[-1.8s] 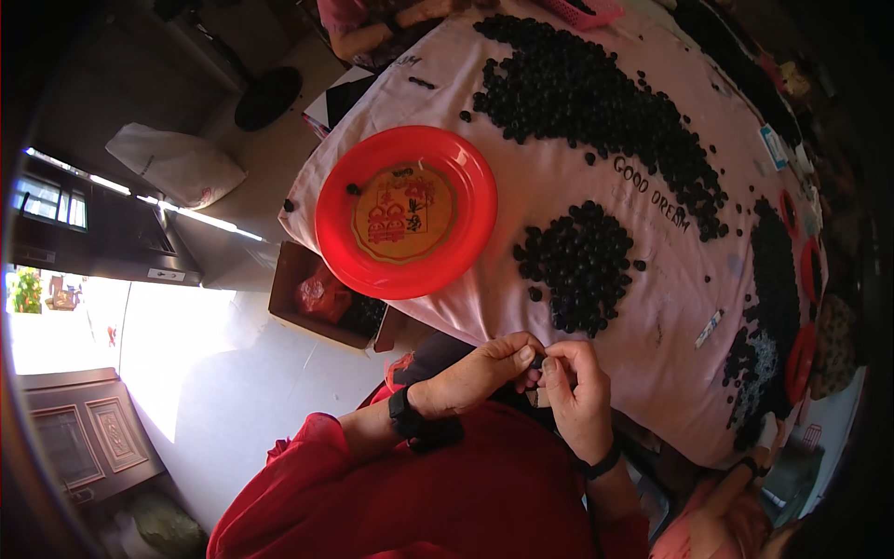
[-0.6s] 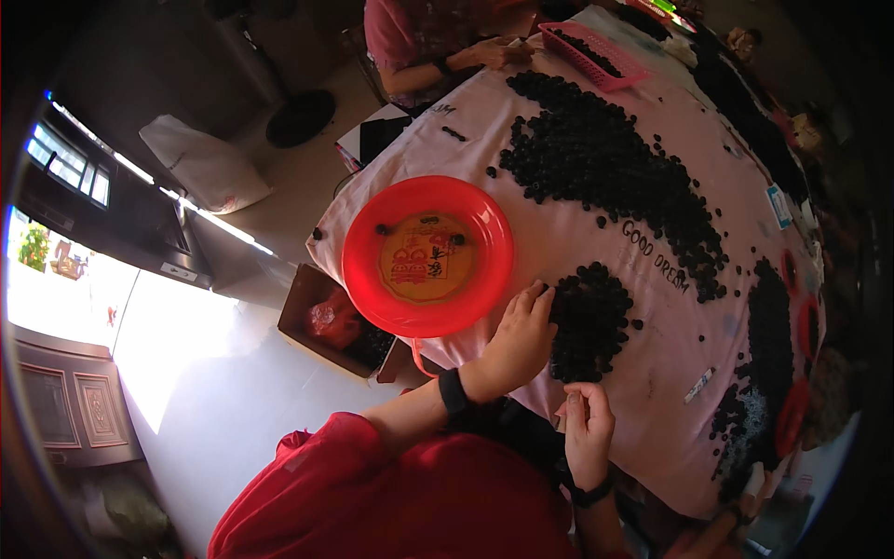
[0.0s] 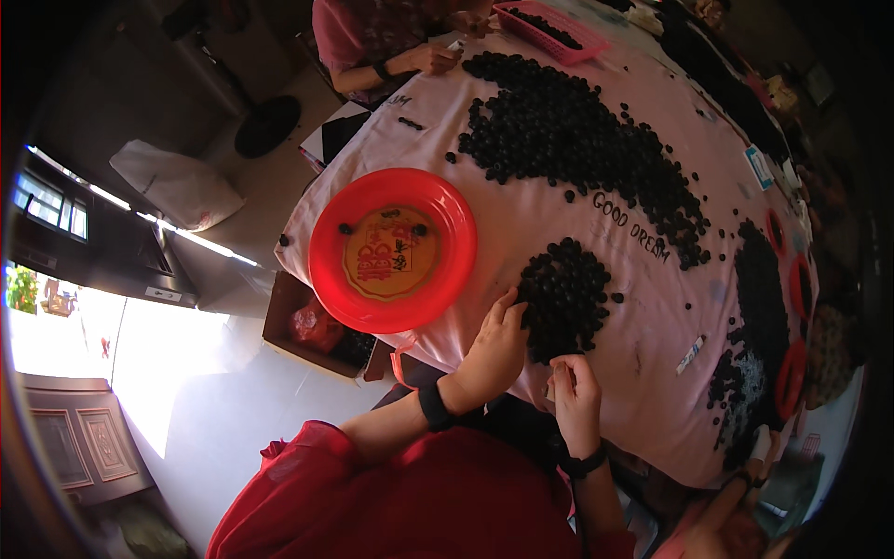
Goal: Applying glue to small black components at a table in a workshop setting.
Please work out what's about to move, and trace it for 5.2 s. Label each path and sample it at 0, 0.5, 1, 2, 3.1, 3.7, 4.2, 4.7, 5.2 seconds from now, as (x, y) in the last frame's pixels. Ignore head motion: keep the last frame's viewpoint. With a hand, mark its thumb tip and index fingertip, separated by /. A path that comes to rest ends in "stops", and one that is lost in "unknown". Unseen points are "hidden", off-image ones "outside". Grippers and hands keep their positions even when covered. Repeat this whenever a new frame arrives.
small glue tube: (552, 390) (549, 381) (545, 387) (547, 351) (540, 406) (558, 409) (536, 395) (540, 393) (530, 401)
left hand: (522, 334)/(522, 303) (499, 348)/(503, 319) (503, 356)/(498, 337) (509, 358)/(506, 341) (525, 386)/(536, 362) (513, 380)/(528, 377) (507, 365)/(526, 370) (509, 368)/(528, 377) (511, 373)/(529, 380)
right hand: (561, 364)/(555, 365) (559, 357)/(553, 351) (556, 363)/(549, 358) (562, 331)/(563, 311) (543, 375)/(536, 381) (564, 375)/(550, 383) (549, 382)/(539, 383) (546, 385)/(546, 385) (541, 387)/(542, 379)

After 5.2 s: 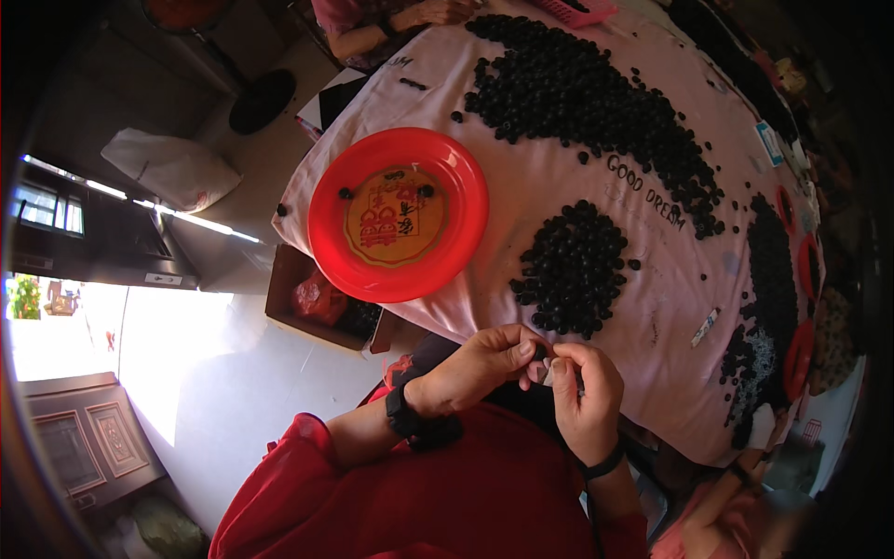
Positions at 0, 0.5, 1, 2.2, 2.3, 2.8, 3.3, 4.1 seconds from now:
small glue tube: (549, 373) (552, 373) (542, 373) (539, 372) (539, 371) (581, 367) (551, 388) (540, 395)
left hand: (528, 343)/(547, 351) (531, 341)/(547, 357) (532, 345)/(550, 362) (532, 349)/(550, 363) (532, 348)/(549, 362) (530, 346)/(548, 361) (527, 343)/(549, 358) (527, 344)/(541, 369)
right hand: (560, 358)/(561, 349) (562, 356)/(558, 343) (561, 345)/(561, 326) (557, 345)/(565, 321) (559, 345)/(567, 319) (600, 337)/(596, 318) (561, 357)/(557, 351) (545, 362)/(547, 358)

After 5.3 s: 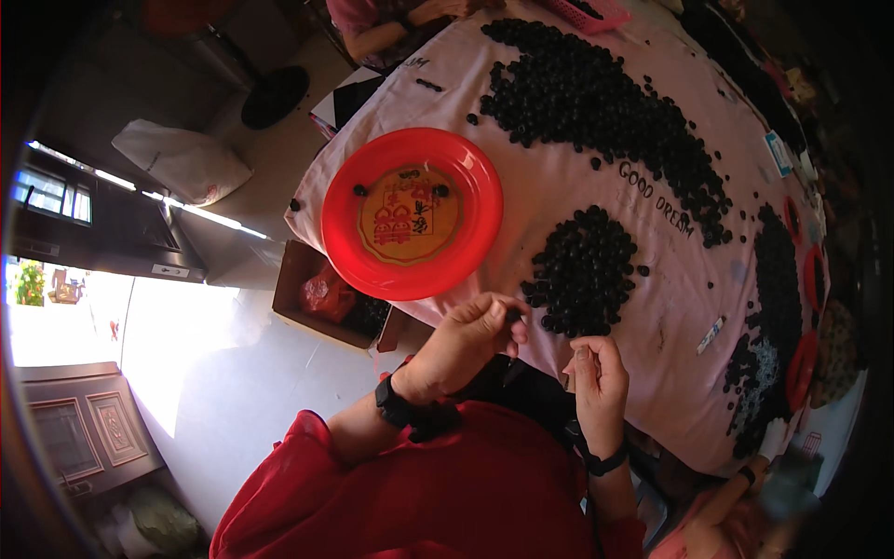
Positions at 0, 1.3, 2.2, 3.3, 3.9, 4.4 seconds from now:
small glue tube: (571, 380) (567, 385) (550, 398) (551, 380) stops
small black component: (511, 314) (357, 200) stops
small black component: hidden (548, 337) (552, 360) (549, 366) stops
left hand: (497, 301)/(523, 310) (540, 327)/(553, 336) (545, 357)/(561, 364) (543, 358)/(559, 373) stops
right hand: (582, 349)/(576, 348) (579, 352)/(575, 349) (562, 365)/(560, 351) (570, 352)/(568, 337) stops

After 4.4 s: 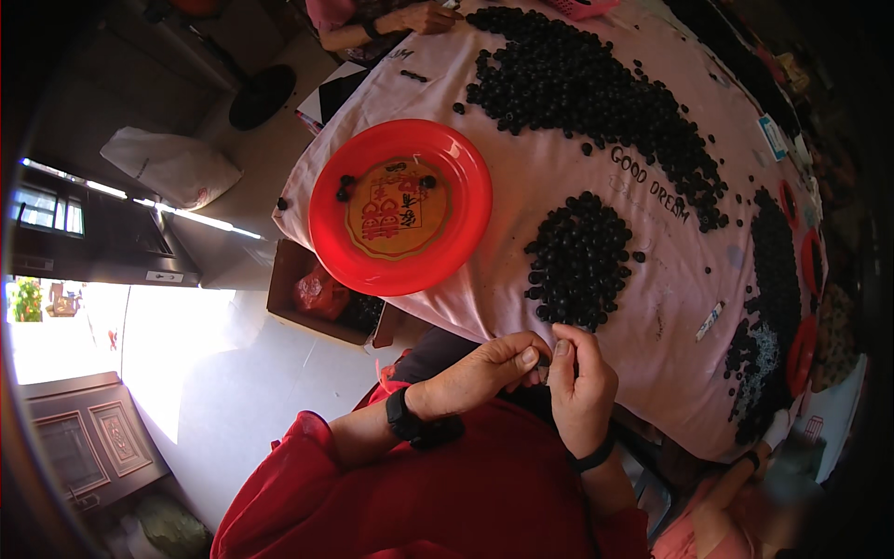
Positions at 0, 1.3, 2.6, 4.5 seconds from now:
small glue tube: (545, 372) (580, 369) (544, 389) (546, 374)
left hand: (536, 352)/(554, 365) (529, 344)/(548, 352) (530, 335)/(544, 357) (535, 354)/(553, 364)
right hand: (562, 344)/(561, 329) (601, 331)/(591, 320) (556, 354)/(552, 343) (564, 342)/(562, 330)

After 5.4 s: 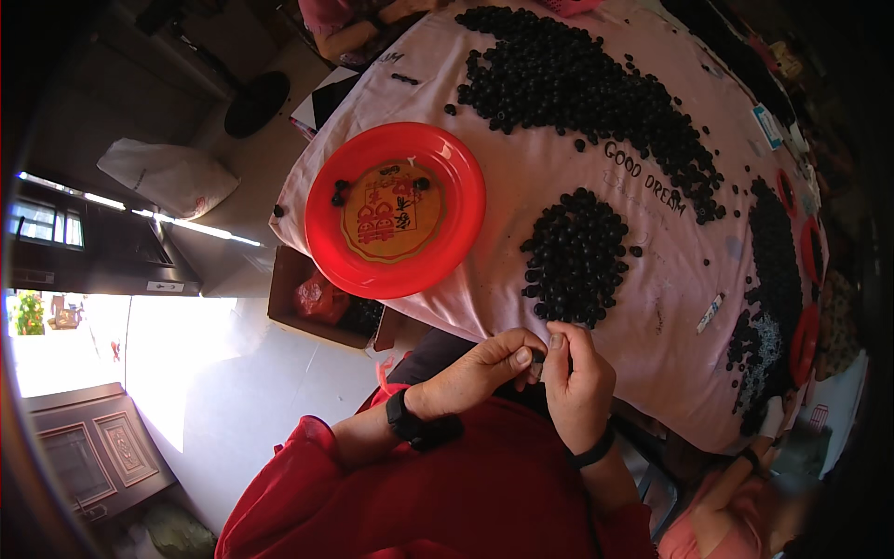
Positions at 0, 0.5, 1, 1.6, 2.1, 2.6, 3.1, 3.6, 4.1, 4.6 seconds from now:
small glue tube: (541, 370) (541, 368) (574, 368) (548, 383) (542, 394) (543, 396) (541, 394) (566, 375) stops
small black component: (538, 356) (538, 354) (536, 355) (536, 357) (536, 348) (531, 353) (532, 355) (462, 273) (370, 159) (370, 159)
left hand: (531, 351)/(549, 358) (530, 351)/(551, 355) (530, 348)/(548, 358) (528, 347)/(549, 358) (527, 343)/(546, 351) (525, 334)/(537, 359) (524, 335)/(539, 361) (445, 267)/(475, 274) (524, 300)/(518, 283) (531, 323)/(533, 309)
right hand: (557, 340)/(556, 328) (560, 336)/(558, 325) (597, 332)/(590, 322) (550, 349)/(554, 346) (549, 356)/(546, 344) (546, 359)/(540, 344) (543, 355)/(540, 349) (573, 339)/(564, 335) (581, 336)/(571, 333) (574, 342)/(567, 332)

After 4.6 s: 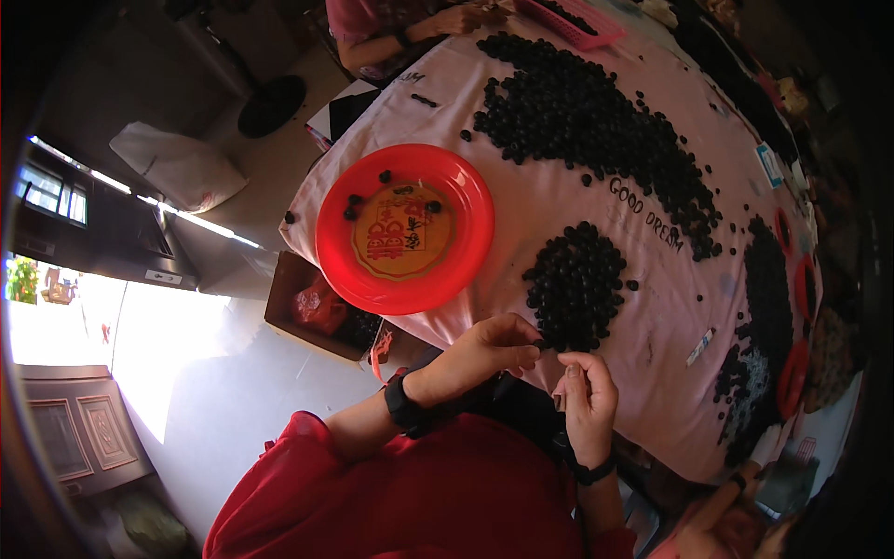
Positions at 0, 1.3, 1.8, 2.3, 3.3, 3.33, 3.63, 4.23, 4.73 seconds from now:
small glue tube: (560, 401) (547, 399) (544, 394) (549, 396) (542, 414) (542, 414) (542, 411) (545, 412) (536, 410)
small black component: (539, 344) (537, 377) (536, 380) (544, 381) (540, 373) (540, 373) (537, 372) (537, 374) (532, 378)
left hand: (528, 348)/(531, 335) (530, 370)/(549, 377) (531, 375)/(546, 382) (540, 376)/(553, 384) (527, 364)/(547, 372) (527, 362)/(546, 369) (526, 362)/(544, 367) (524, 366)/(542, 368) (525, 362)/(542, 376)
right hand: (568, 369)/(562, 359) (563, 371)/(559, 355) (562, 364)/(559, 347) (568, 365)/(565, 349) (554, 378)/(553, 369) (552, 378)/(553, 369) (551, 377)/(549, 369) (554, 376)/(548, 366) (543, 377)/(544, 372)

